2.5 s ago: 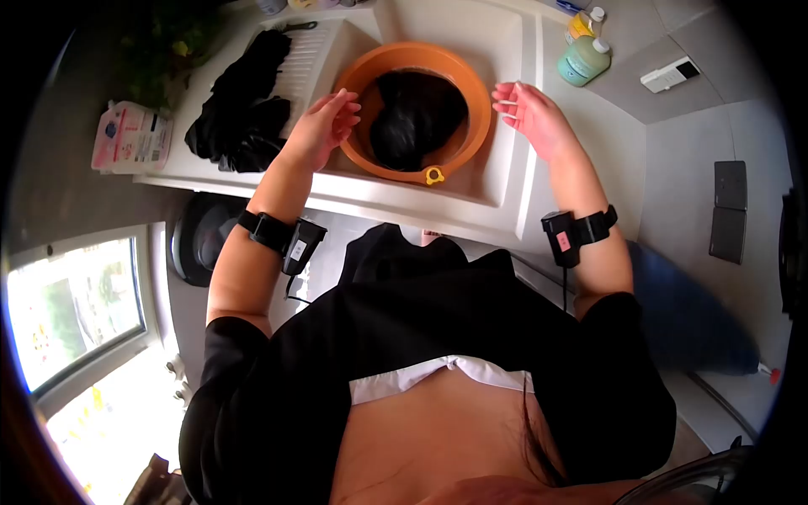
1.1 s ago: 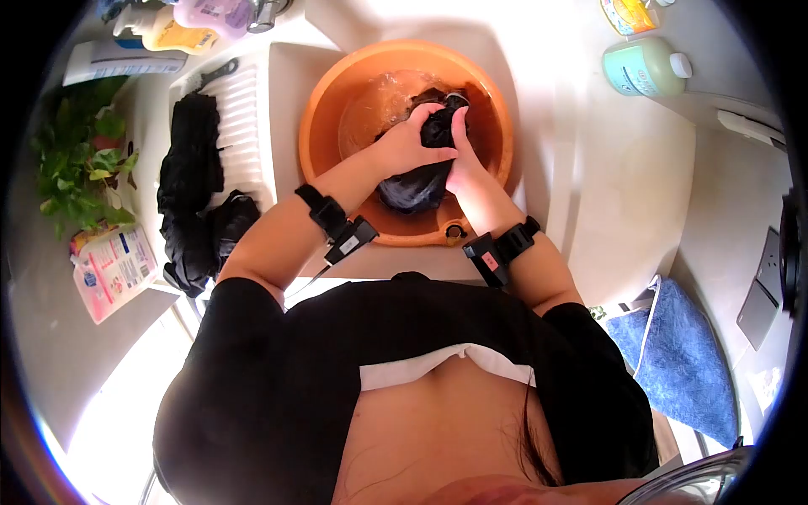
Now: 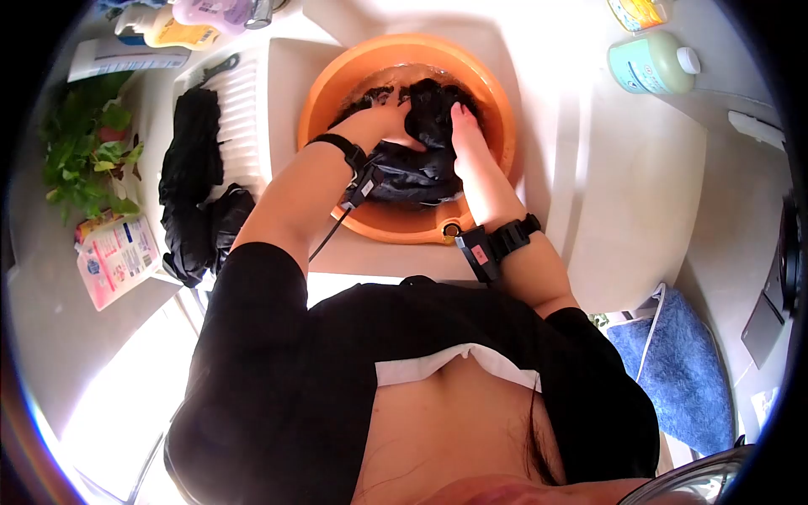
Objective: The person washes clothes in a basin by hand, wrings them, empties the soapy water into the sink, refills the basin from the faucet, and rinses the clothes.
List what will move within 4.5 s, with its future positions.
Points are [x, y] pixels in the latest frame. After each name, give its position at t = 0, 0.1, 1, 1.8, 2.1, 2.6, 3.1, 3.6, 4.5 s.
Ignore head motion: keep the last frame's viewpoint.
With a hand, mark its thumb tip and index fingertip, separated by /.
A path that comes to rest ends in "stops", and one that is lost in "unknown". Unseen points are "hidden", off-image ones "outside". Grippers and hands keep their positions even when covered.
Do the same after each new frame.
black garment with white print: [417, 141] [420, 143] [407, 157] [419, 146] [416, 140] [402, 151] [404, 130] [407, 140] [421, 141]
left hand: [412, 153]/[409, 94] [403, 155]/[406, 100] [397, 122]/[391, 123] [410, 131]/[413, 84] [455, 129]/[426, 90] [410, 95]/[417, 108] [361, 138]/[360, 103] [397, 169]/[410, 115] [437, 165]/[436, 117]
right hand: [453, 105]/[464, 108] [450, 109]/[464, 111] [419, 114]/[408, 121] [452, 132]/[471, 113] [471, 97]/[434, 103] [420, 108]/[404, 110] [475, 86]/[467, 83] [440, 117]/[452, 120] [452, 96]/[418, 104]

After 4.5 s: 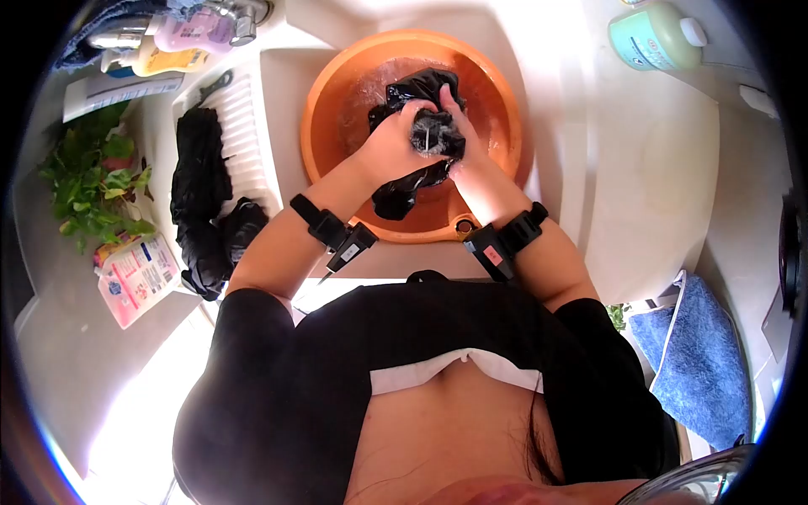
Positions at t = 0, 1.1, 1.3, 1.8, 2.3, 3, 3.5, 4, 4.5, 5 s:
black garment with white print: [424, 136] [421, 149] [422, 147] [428, 138] [406, 162] [411, 142] [418, 145] [415, 127] [442, 140] [410, 153]
left hand: [442, 161]/[436, 111] [409, 152]/[414, 87] [394, 149]/[412, 96] [448, 165]/[433, 104] [407, 109]/[402, 110] [402, 196]/[447, 160] [416, 156]/[452, 99] [406, 120]/[407, 86] [458, 172]/[455, 113] [419, 125]/[405, 122]
right hand: [451, 88]/[417, 99] [440, 122]/[472, 106] [437, 141]/[458, 116] [461, 86]/[420, 96] [409, 119]/[403, 128] [469, 77]/[468, 76] [486, 68]/[480, 68] [468, 74]/[466, 71] [466, 82]/[431, 100] [414, 116]/[412, 124]

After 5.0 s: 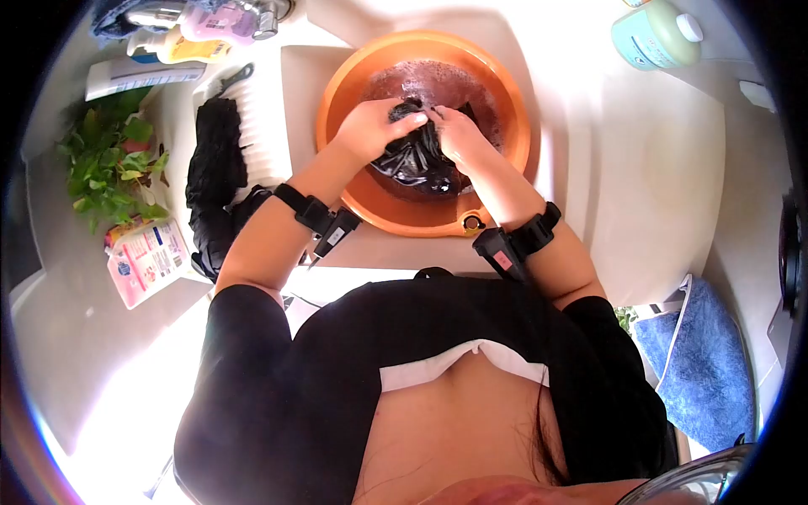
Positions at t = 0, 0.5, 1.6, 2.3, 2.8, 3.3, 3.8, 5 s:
black garment with white print: [417, 148] [421, 137] [402, 102] [412, 125] [424, 116] [408, 109] [396, 113] [413, 118]
left hand: [424, 119]/[412, 118] [416, 167]/[425, 97] [400, 132]/[396, 73] [380, 162]/[365, 134] [452, 175]/[386, 94] [393, 120]/[383, 98] [363, 106]/[372, 85] [360, 96]/[379, 90]
right hand: [421, 112]/[420, 121] [440, 126]/[449, 86] [393, 168]/[413, 75] [437, 97]/[432, 79] [426, 99]/[428, 82] [434, 91]/[415, 79] [430, 85]/[394, 79] [426, 96]/[400, 92]

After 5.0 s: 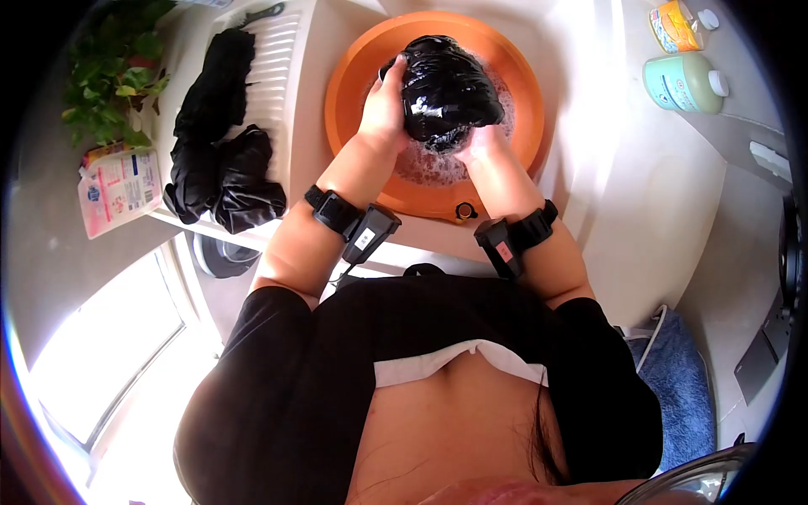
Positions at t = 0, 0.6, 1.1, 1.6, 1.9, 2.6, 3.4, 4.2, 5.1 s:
black garment with white print: [444, 95] [418, 111] [392, 78] [439, 100] [426, 107] [428, 108] [438, 105] [532, 127] [598, 240]
left hand: [399, 59]/[416, 61] [349, 75]/[417, 71] [331, 52]/[343, 46] [406, 72]/[419, 62] [396, 68]/[426, 73] [378, 65]/[436, 75] [393, 75]/[411, 80] [364, 177]/[381, 173] [384, 127]/[382, 106]
right hand: [466, 76]/[439, 67] [431, 103]/[417, 88] [436, 94]/[441, 65] [486, 66]/[449, 56] [459, 72]/[433, 77] [467, 75]/[444, 64] [481, 78]/[458, 73] [590, 138]/[569, 102] [644, 286]/[648, 238]

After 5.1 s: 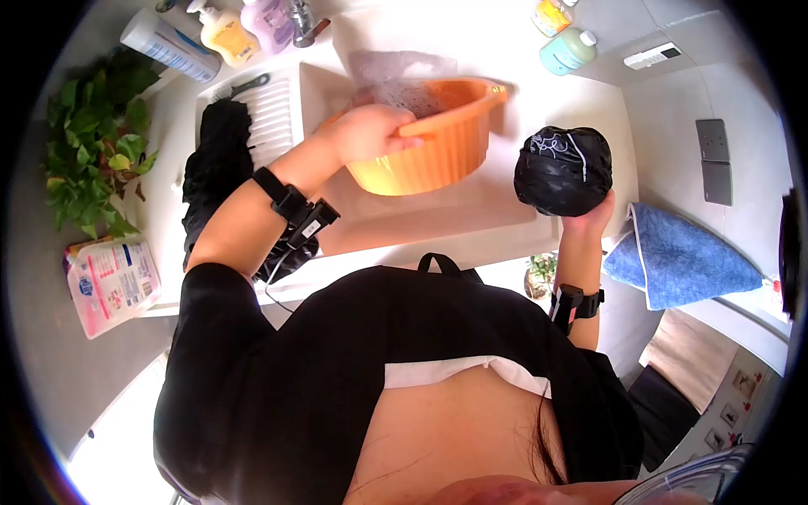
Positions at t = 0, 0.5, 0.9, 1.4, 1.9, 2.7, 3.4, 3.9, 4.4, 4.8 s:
black garment with white print: [563, 170] [572, 179] [570, 179] [570, 180] [567, 171] [541, 159] [537, 162] [539, 170] [538, 167] [545, 170]
orange plastic basin: [423, 134] [425, 98] [389, 110] [415, 108] [416, 118] [413, 139] [413, 139] [412, 141] stops
left hand: [415, 142]/[404, 132] [358, 63]/[369, 70] [292, 91]/[311, 88] [358, 130]/[356, 109] [380, 184]/[397, 175] [334, 51]/[320, 25] [395, 102]/[393, 103] [379, 89]/[375, 81] [341, 115]/[334, 101] [330, 130]/[325, 125]
right hand: [604, 178]/[590, 151] [611, 187]/[600, 162] [608, 187]/[598, 162] [609, 188]/[598, 163] [607, 177]/[596, 153] [580, 160]/[565, 138] [576, 162]/[561, 141] [579, 170]/[563, 150] [577, 167]/[561, 145] [585, 171]/[569, 148]

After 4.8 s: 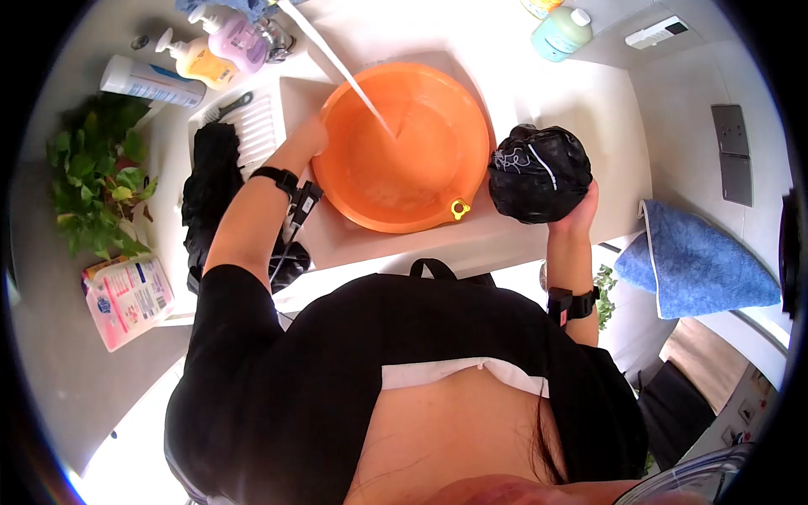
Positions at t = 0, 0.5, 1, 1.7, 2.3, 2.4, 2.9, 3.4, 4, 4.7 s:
black garment with white print: [540, 173] [545, 170] [571, 178] [588, 198] [582, 193] [581, 192] [574, 191] [551, 180] [426, 147] [416, 149]
orange plastic basin: [401, 146] [391, 147] [377, 146] [383, 118] [376, 133] [387, 113] [405, 101] [402, 129] [391, 142] [391, 142]
left hand: [322, 140]/[319, 136] [320, 136]/[319, 142] [284, 152]/[290, 162] [309, 119]/[304, 115] [389, 114]/[375, 97] [401, 123]/[390, 100] [409, 141]/[403, 108] [317, 120]/[322, 116] [398, 156]/[389, 141] [350, 167]/[336, 151]
right hand: [585, 172]/[566, 147] [591, 169]/[572, 146] [616, 185]/[603, 160] [631, 205]/[621, 181] [624, 199]/[614, 175] [623, 199]/[613, 174] [618, 196]/[605, 171] [596, 176]/[580, 156] [476, 116]/[450, 114] [511, 105]/[492, 122]

